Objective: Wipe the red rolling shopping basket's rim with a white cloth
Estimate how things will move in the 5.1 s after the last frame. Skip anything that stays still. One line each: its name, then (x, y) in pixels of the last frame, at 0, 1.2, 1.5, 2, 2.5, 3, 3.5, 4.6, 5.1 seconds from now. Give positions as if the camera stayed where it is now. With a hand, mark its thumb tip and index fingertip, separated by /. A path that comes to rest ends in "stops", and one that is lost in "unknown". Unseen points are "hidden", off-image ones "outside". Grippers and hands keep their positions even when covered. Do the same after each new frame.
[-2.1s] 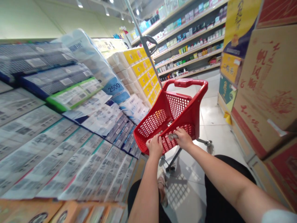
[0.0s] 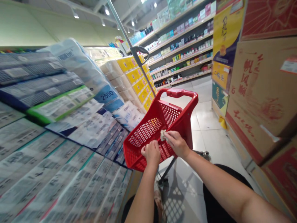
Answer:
crumpled white cloth: (164, 135) (176, 136) (172, 138) (168, 147) (165, 152) (163, 154) (165, 157) (168, 153) (170, 150)
right hand: (170, 139)/(165, 132) (180, 134)/(176, 132) (178, 139)/(173, 137) (173, 147)/(168, 146) (167, 151)/(164, 151) (163, 156)/(161, 156) (168, 158)/(164, 158) (172, 154)/(168, 152) (173, 150)/(170, 148)

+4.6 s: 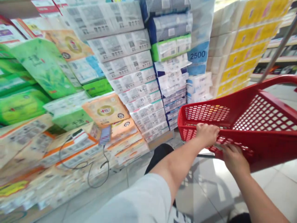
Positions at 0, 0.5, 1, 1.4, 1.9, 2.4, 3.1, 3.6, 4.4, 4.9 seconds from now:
red rolling shopping basket: (241, 127) (244, 125) (247, 122) (239, 121) (236, 120) (235, 119) (238, 120) (241, 121) (236, 122) (233, 120)
crumpled white cloth: (219, 146) (224, 146) (227, 143) (229, 143) (232, 146) (234, 145) (231, 142) (229, 144) (232, 145) (225, 155)
left hand: (218, 131)/(217, 132) (217, 130)/(216, 131) (215, 129)/(215, 130) (213, 126)/(213, 128) (211, 126)/(212, 127) (211, 126)/(212, 127) (213, 127)/(213, 128) stops
right hand: (224, 151)/(219, 145) (229, 149)/(225, 144) (233, 148)/(228, 143) (236, 146)/(232, 141) (238, 149)/(234, 143) (240, 149)/(235, 143) (238, 147)/(234, 142) (234, 148)/(229, 144) (238, 148)/(233, 145) (231, 155)/(229, 155)

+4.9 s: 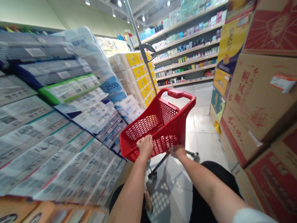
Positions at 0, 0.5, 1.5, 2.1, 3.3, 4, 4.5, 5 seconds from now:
red rolling shopping basket: (158, 125) (160, 124) (162, 125) (161, 128) (160, 121) (161, 122) (155, 122) (156, 119)
crumpled white cloth: (171, 150) (166, 150) (165, 143) (168, 135) (167, 120) (167, 122) (163, 121) (163, 120)
left hand: (151, 138)/(153, 138) (153, 137)/(154, 136) (155, 137)/(157, 136) (154, 139)/(156, 139) (152, 131)/(154, 131) (158, 129)/(159, 130) (155, 129)/(157, 129) (157, 125)/(158, 127)
right hand: (173, 148)/(172, 148) (165, 145)/(166, 144) (165, 144)/(164, 141) (170, 138)/(167, 132) (169, 122)/(164, 119) (171, 122)/(165, 117) (169, 122)/(161, 118) (168, 120)/(163, 116)

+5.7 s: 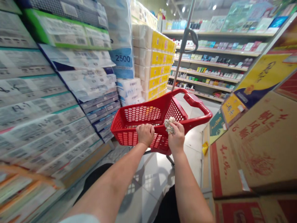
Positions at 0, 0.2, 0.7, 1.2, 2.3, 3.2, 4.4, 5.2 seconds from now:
crumpled white cloth: (170, 125) (181, 126) (165, 127) (174, 125) (160, 127) (163, 132) (170, 129) (167, 136)
left hand: (153, 128)/(153, 131) (152, 127)/(152, 130) (151, 127)/(151, 130) (151, 127)/(151, 130) (152, 131)/(150, 121) (151, 131)/(150, 124) stops
right hand: (176, 130)/(173, 122) (179, 130)/(177, 124) (170, 132)/(167, 125) (173, 131)/(171, 123) (162, 133)/(159, 128) (169, 135)/(165, 132) (174, 132)/(172, 127) (172, 138)/(168, 136)

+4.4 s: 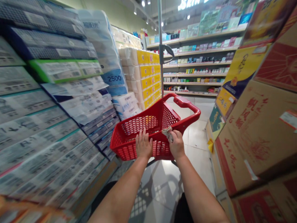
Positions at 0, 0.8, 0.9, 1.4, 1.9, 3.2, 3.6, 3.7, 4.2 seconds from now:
red rolling shopping basket: (154, 129) (153, 129) (153, 129) (154, 128) (157, 129) (171, 127) (166, 128) stops
crumpled white cloth: (168, 133) (168, 140) (169, 135) (179, 135) (180, 128) hidden hidden hidden (165, 144)
left hand: (151, 139)/(149, 133) (151, 139)/(149, 133) (150, 138)/(148, 132) (169, 125)/(169, 125) (166, 128)/(169, 130) (171, 128)/(171, 128) (168, 129)/(170, 127) (167, 129)/(169, 127) (165, 130)/(167, 129)
right hand: (172, 136)/(170, 131) (173, 141)/(169, 140) (175, 138)/(171, 137) (182, 136)/(178, 133) (182, 133)/(181, 126) unknown

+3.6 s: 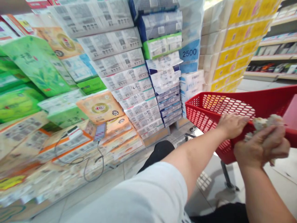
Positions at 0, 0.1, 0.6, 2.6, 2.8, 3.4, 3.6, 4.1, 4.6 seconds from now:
red rolling shopping basket: (244, 119) (244, 119) (242, 117) (230, 115) (230, 115) (229, 116) stops
crumpled white cloth: hidden hidden (234, 135) (222, 146) (224, 140) (245, 134) (257, 132) (271, 137) (262, 140)
left hand: (248, 120)/(250, 119) (246, 120)/(249, 119) (241, 120)/(244, 120) (241, 118)/(245, 121) (240, 119)/(246, 120) (244, 128)/(248, 118) (243, 130)/(248, 119) stops

